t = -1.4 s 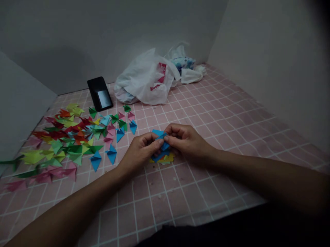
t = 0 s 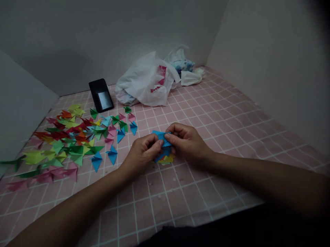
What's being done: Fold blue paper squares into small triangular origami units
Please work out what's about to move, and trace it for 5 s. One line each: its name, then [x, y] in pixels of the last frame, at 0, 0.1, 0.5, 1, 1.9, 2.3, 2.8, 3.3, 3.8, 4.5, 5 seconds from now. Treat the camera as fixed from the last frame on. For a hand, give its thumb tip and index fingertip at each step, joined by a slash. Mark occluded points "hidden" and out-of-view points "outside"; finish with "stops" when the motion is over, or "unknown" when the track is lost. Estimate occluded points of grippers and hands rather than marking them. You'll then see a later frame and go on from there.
left hand: [166, 141]/[159, 152] [164, 139]/[159, 149] [163, 136]/[160, 144] [161, 137]/[157, 142] [165, 142]/[157, 147] [167, 142]/[161, 147] [163, 140]/[160, 145] [159, 135]/[156, 143] [160, 135]/[157, 141] [158, 135]/[153, 142] [166, 139]/[159, 144]

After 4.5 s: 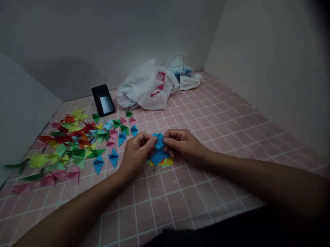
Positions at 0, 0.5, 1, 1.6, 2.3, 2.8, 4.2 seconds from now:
left hand: [158, 138]/[153, 144] [165, 142]/[159, 147] [166, 144]/[161, 147] [167, 145]/[162, 147] [159, 138]/[157, 145] [162, 140]/[160, 145] [161, 140]/[158, 146]

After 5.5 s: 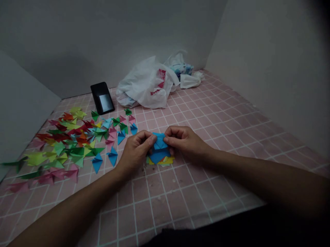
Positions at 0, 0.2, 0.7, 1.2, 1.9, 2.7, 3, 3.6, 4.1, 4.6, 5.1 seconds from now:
left hand: [157, 135]/[154, 144] [155, 132]/[153, 144] [159, 138]/[156, 143] [164, 141]/[160, 147] [163, 142]/[160, 147] [164, 143]/[161, 149] [165, 144]/[163, 144] [166, 145]/[161, 139] [161, 140]/[157, 137] [161, 140]/[155, 140] [159, 139]/[154, 139]

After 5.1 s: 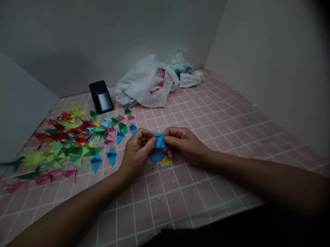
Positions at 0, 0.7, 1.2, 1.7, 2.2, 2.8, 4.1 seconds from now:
left hand: [158, 138]/[153, 139] [158, 138]/[153, 139] [159, 138]/[153, 140] [158, 139]/[154, 141] [158, 141]/[155, 142] [159, 141]/[155, 142] [167, 144]/[159, 140]

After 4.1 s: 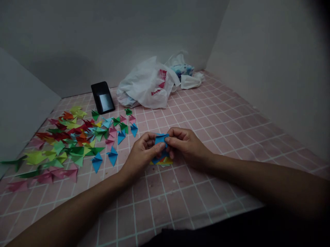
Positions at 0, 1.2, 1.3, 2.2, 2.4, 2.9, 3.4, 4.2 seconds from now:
left hand: [168, 144]/[160, 141] [161, 139]/[158, 142] [163, 139]/[156, 139] [157, 137]/[156, 134] [156, 133]/[157, 137] [161, 137]/[159, 146] [161, 141]/[158, 137] [162, 142]/[156, 139]

